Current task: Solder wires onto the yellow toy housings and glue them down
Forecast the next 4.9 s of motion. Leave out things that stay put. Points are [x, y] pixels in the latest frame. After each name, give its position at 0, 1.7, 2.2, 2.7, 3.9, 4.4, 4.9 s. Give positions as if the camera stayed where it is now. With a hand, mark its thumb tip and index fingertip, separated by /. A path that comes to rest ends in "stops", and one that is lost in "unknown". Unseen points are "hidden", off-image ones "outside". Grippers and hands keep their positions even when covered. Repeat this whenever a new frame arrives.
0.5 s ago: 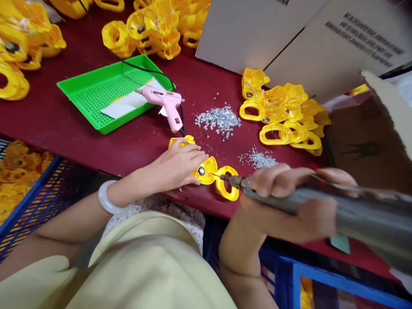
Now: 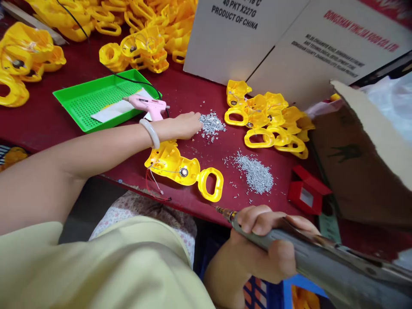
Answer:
yellow toy housing: [182, 169] [182, 169] [186, 170] [190, 172] [189, 171] [185, 172] [185, 171]
grey electric screwdriver: [315, 262] [229, 227] [236, 213] [236, 193] [277, 223] hidden hidden
left hand: [190, 133]/[196, 132] [177, 193]/[179, 192] [180, 184]/[187, 163] [181, 178]/[191, 164] [179, 180]/[190, 163] [158, 173]/[149, 172] [162, 162]/[161, 164]
right hand: [279, 240]/[294, 222] [279, 240]/[250, 215] [251, 217]/[246, 195] [221, 182]/[225, 167] [275, 206]/[274, 190] unknown

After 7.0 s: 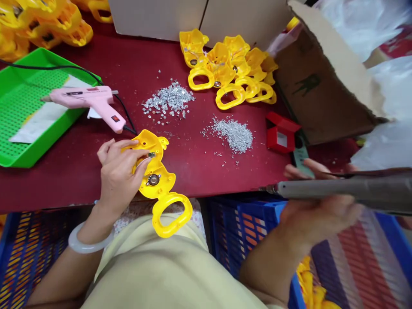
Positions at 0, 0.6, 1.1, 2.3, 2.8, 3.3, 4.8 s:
grey electric screwdriver: [351, 191] [302, 135] hidden hidden hidden hidden hidden
left hand: [149, 160]/[151, 158] [152, 162]/[154, 157] [173, 183]/[180, 174] [147, 160]/[136, 148] [137, 152]/[137, 153] [148, 157]/[149, 157] [147, 157]/[145, 163]
right hand: [329, 180]/[318, 166] [248, 127]/[254, 123] [289, 184]/[289, 155] [264, 196]/[275, 168] [234, 173]/[244, 152] [205, 125]/[205, 115] [172, 124]/[171, 151]

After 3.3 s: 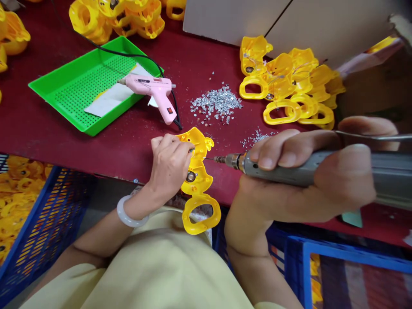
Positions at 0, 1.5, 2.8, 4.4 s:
yellow toy housing: [198, 178] [197, 177] [199, 178] [207, 170]
grey electric screwdriver: [322, 170] [306, 149] [281, 127] [394, 256]
left hand: [192, 151]/[193, 151] [191, 151]/[185, 156] [191, 148]/[188, 155] [176, 156]/[174, 156]
right hand: [347, 139]/[358, 129] [284, 128]/[256, 154] [227, 116]/[226, 115] unknown

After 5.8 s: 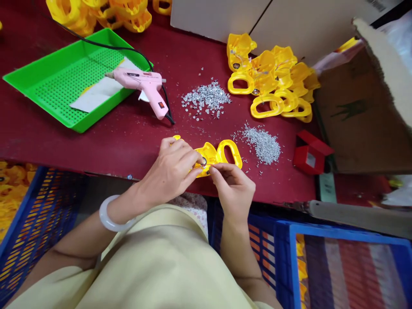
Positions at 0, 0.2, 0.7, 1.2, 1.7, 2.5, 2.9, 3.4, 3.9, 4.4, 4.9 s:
yellow toy housing: [206, 158] [205, 158] [204, 156] [202, 159] [200, 159] [201, 159] [203, 159] [202, 159] [202, 159] [202, 160] [214, 143]
left hand: [200, 166]/[199, 165] [197, 165]/[196, 167] [200, 169]/[199, 172] [192, 172]/[192, 174] [191, 171]/[196, 167] [190, 169]/[196, 166] [190, 169]/[196, 166] [191, 169]/[197, 169] [191, 170]/[197, 169] [187, 157]/[186, 138] [178, 156]/[177, 154]
right hand: [211, 169]/[212, 168] [209, 166]/[210, 165] [203, 170]/[204, 171] [222, 158]/[222, 161] [219, 157]/[220, 163] [219, 165]/[213, 161] [224, 168]/[216, 160] [221, 169]/[215, 161] [216, 171]/[207, 165] [220, 176]/[209, 165] [212, 193]/[218, 175]

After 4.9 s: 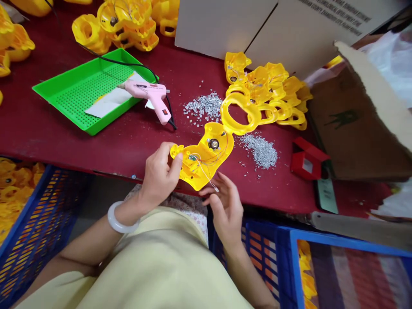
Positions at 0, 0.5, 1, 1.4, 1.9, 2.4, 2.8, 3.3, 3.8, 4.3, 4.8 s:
yellow toy housing: [212, 146] [151, 159] [153, 161] [156, 160] [103, 167] [60, 164] [59, 166] [59, 167] [59, 167] [59, 165] [62, 167]
pink hot glue gun: [151, 94] [151, 94] [151, 94] [151, 94] [148, 97] [152, 100] [159, 134] [155, 138] [156, 139] [153, 140] [143, 101]
left hand: [180, 156]/[179, 155] [186, 179]/[184, 171] [183, 164]/[181, 165] [192, 165]/[190, 168] [141, 156]/[144, 157] [96, 141]/[102, 143] [95, 140]/[101, 143] [96, 140]/[100, 144] [93, 141]/[101, 144] [93, 141]/[100, 142] [101, 142]/[106, 144]
right hand: [211, 193]/[217, 176] [197, 170]/[185, 165] [194, 161]/[193, 158] [204, 162]/[203, 164] [157, 115]/[165, 114] [150, 123]/[154, 119] [157, 152]/[165, 154] [154, 155]/[158, 154] [155, 157]/[158, 154] [155, 161]/[162, 161] [137, 117]/[146, 117]

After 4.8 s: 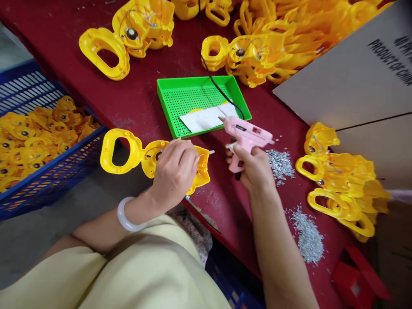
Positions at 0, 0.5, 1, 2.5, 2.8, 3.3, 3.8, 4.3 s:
yellow toy housing: [153, 160] [168, 165] [171, 164] [172, 161] [170, 157] [171, 155] [179, 159] [177, 163]
pink hot glue gun: [248, 136] [243, 123] stops
left hand: [198, 158]/[199, 161] [212, 174]/[211, 178] [215, 178]/[211, 180] [209, 183]/[213, 185] [206, 186]/[213, 186] [208, 188]/[219, 183] [180, 182]/[185, 151] [170, 180]/[176, 157]
right hand: [231, 147]/[231, 145] [248, 164]/[246, 157] [227, 184]/[224, 187] [219, 181]/[219, 185] [218, 179]/[213, 171] [219, 176]/[210, 171] [222, 180]/[214, 172] [249, 214]/[240, 201]

